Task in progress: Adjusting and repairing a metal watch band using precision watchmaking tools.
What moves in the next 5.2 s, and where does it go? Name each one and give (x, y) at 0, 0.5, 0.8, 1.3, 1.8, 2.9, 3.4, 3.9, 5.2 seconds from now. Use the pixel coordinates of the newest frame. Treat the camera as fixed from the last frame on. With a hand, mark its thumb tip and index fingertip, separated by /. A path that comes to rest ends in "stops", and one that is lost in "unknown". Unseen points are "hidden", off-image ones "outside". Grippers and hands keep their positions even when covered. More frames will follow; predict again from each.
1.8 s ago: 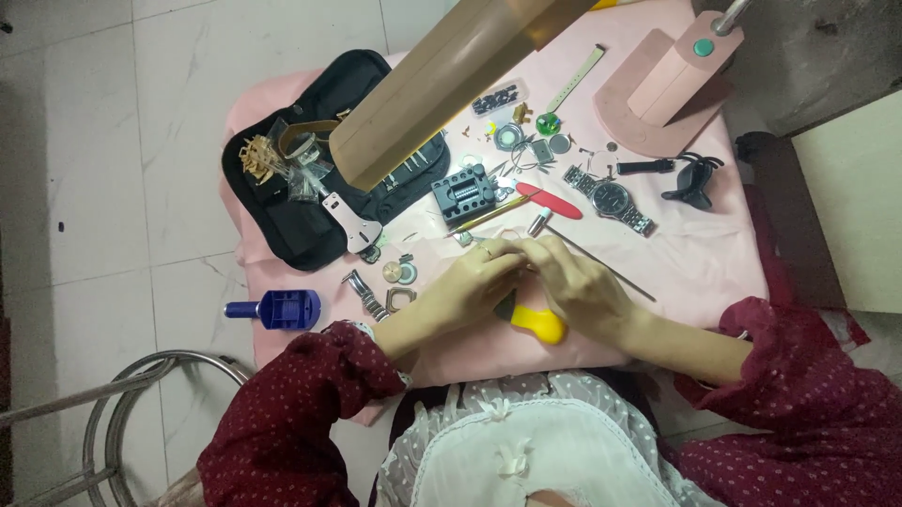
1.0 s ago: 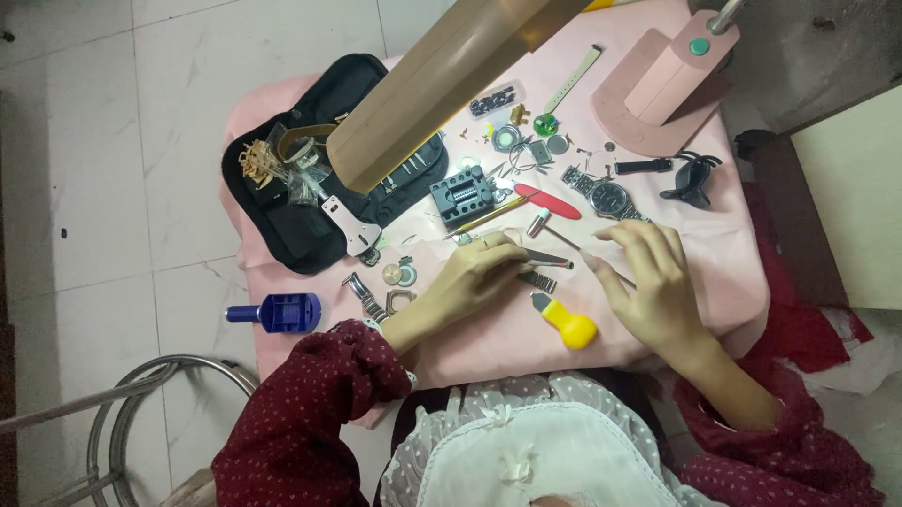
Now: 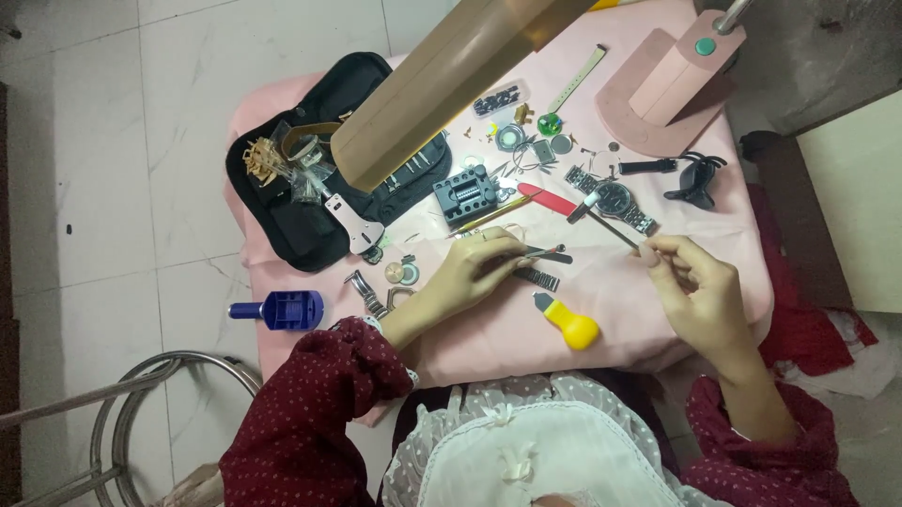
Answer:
small watchmaker's hammer: (617, 234) (616, 251) (627, 256) (628, 265) (610, 269) (507, 240) (501, 237) (492, 237) (514, 253)
steel link watch band: (534, 277) (536, 275) (537, 276) (538, 275) (537, 276) (513, 273) (512, 270) (502, 266) (492, 292)
thin pin punch: (543, 252) (541, 249) (541, 249) (541, 250) (540, 247) (508, 260) (505, 258) hidden (505, 269)
left hand: (521, 260)/(529, 253) (524, 259)/(529, 252) (524, 261)/(531, 255) (525, 260)/(530, 253) (524, 260)/(529, 253) (517, 289)/(486, 267) (499, 270)/(479, 257) (513, 274)/(480, 268) (501, 297)/(472, 258)
right hand: (648, 257)/(643, 249) (640, 268)/(638, 267) (650, 270)/(646, 269) (649, 276)/(645, 273) (624, 281)/(626, 284) (523, 246)/(525, 248) (521, 244)/(521, 245) (512, 246)/(512, 246) (534, 262)/(535, 267)

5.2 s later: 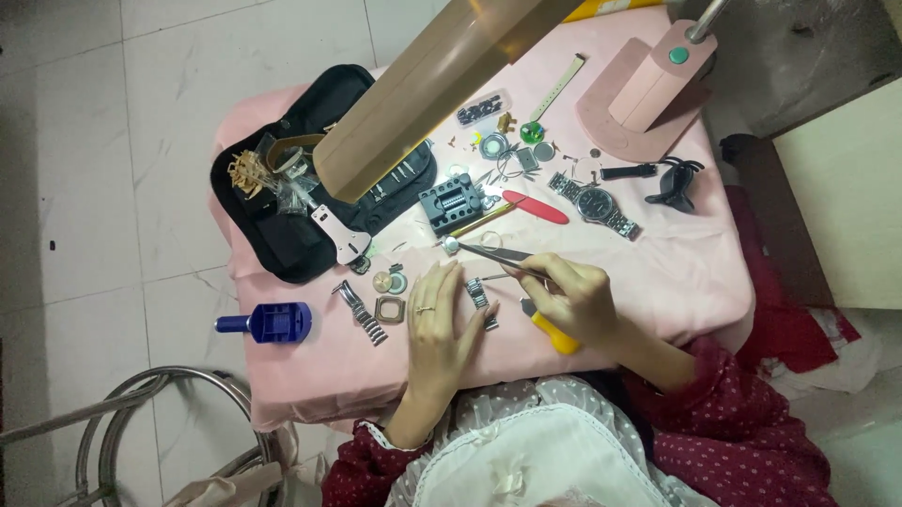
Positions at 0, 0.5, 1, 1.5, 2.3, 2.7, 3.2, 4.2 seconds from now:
small watchmaker's hammer: (500, 262) (498, 264) (524, 254) (524, 249) (514, 249) (574, 257) (594, 281) (591, 288)
steel link watch band: (481, 301) (481, 305) (492, 283) (488, 282) hidden hidden hidden hidden
thin pin punch: (493, 277) (493, 277) (513, 263) (509, 262) (518, 263) stops
left hand: (490, 306)/(460, 268) (480, 310)/(465, 287) (495, 293)/(491, 259) (486, 294)/(474, 248) (498, 267)/(504, 257) stops
right hand: (520, 271)/(521, 275) (516, 270)/(517, 275) (544, 267)/(546, 267) (537, 271)/(535, 263) (527, 270)/(526, 265) (601, 271)/(591, 274) (616, 284)/(603, 300) (603, 292)/(604, 304)

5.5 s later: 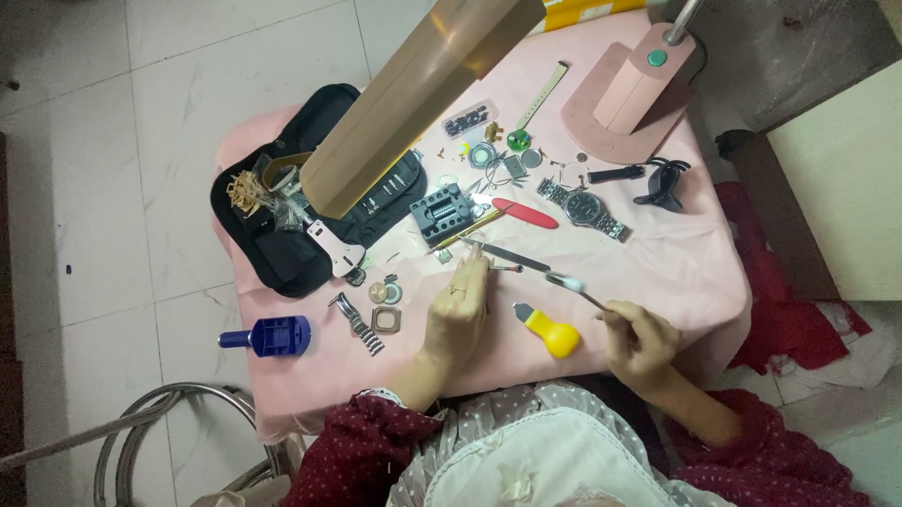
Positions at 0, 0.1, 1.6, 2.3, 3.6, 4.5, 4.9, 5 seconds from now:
small watchmaker's hammer: (600, 306) (597, 307) (599, 306) (608, 305) (583, 284) stops
thin pin punch: (505, 268) (504, 268) (501, 268) (500, 268) (486, 274) (468, 267) stops
left hand: (484, 271)/(488, 261) (484, 271)/(489, 260) (479, 270)/(484, 258) (476, 271)/(481, 258) (479, 273)/(478, 260) (476, 303)/(450, 270) stops
right hand: (597, 303)/(596, 311) (599, 305)/(597, 313) (600, 306)/(598, 312) (604, 305)/(599, 308) (499, 278)/(495, 269) (485, 266)/(482, 264) (484, 254)/(487, 262) (484, 253)/(486, 262)

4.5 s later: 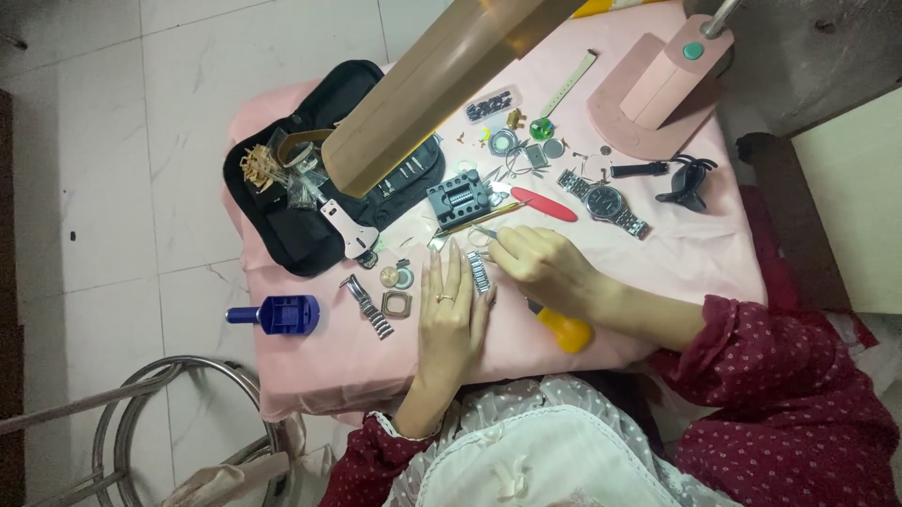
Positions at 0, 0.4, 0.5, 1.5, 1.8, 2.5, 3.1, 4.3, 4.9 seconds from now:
right hand: (503, 255)/(501, 253) (504, 242)/(505, 251) (504, 242)/(505, 251) (492, 245)/(495, 249) (490, 259)/(499, 252) (492, 257)/(501, 257) (487, 246)/(495, 247) (489, 255)/(490, 238) (494, 256)/(483, 246)

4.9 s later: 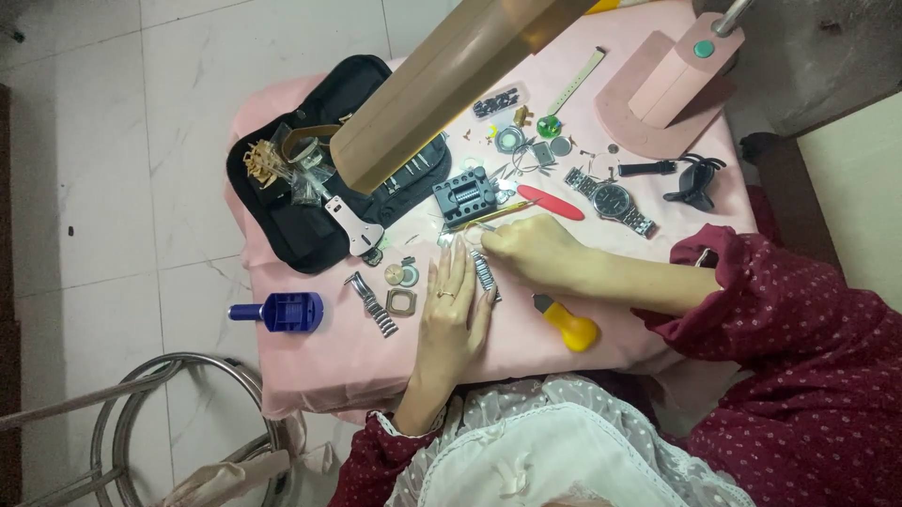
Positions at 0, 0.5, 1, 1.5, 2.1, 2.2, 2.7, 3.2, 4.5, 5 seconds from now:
right hand: (497, 253)/(487, 244) (492, 253)/(486, 243) (491, 253)/(489, 248) (497, 258)/(492, 244) (490, 251)/(490, 244) (487, 251)/(490, 244) (492, 243)/(497, 244) (507, 252)/(508, 247) (503, 256)/(512, 259) (499, 245)/(509, 257)

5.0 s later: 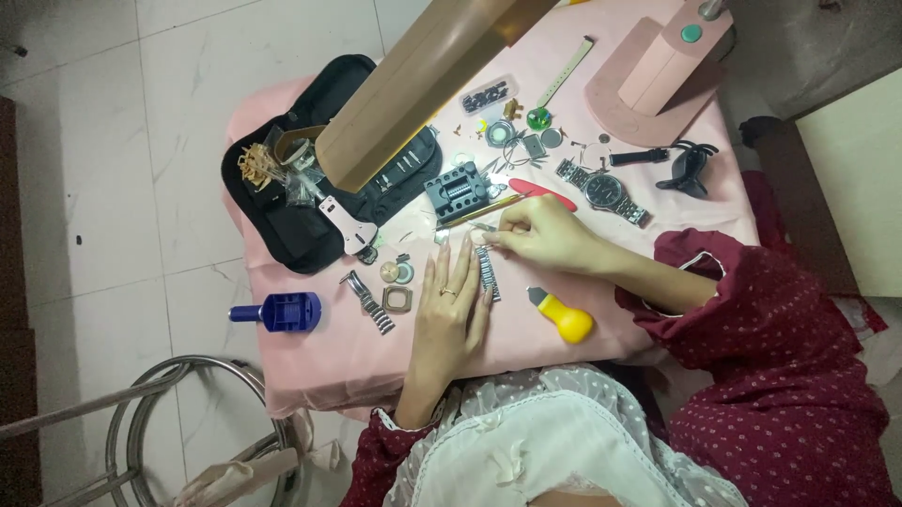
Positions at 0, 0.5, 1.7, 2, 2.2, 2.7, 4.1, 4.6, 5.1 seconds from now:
small watchmaker's hammer: hidden hidden hidden hidden hidden hidden (611, 235) (560, 259) (561, 260)
left hand: (489, 292)/(481, 252) (489, 292)/(481, 252) (493, 293)/(478, 251) (489, 295)/(477, 254) (473, 277)/(464, 251) (476, 253)/(470, 249) (485, 244)/(479, 239) stops
right hand: (491, 238)/(501, 249) (502, 253)/(509, 256) (498, 250)/(482, 227) (479, 238)/(471, 224) (458, 242)/(448, 222) (438, 267)/(429, 207) (606, 244)/(592, 223) (527, 272)/(504, 249) (522, 271)/(505, 250)

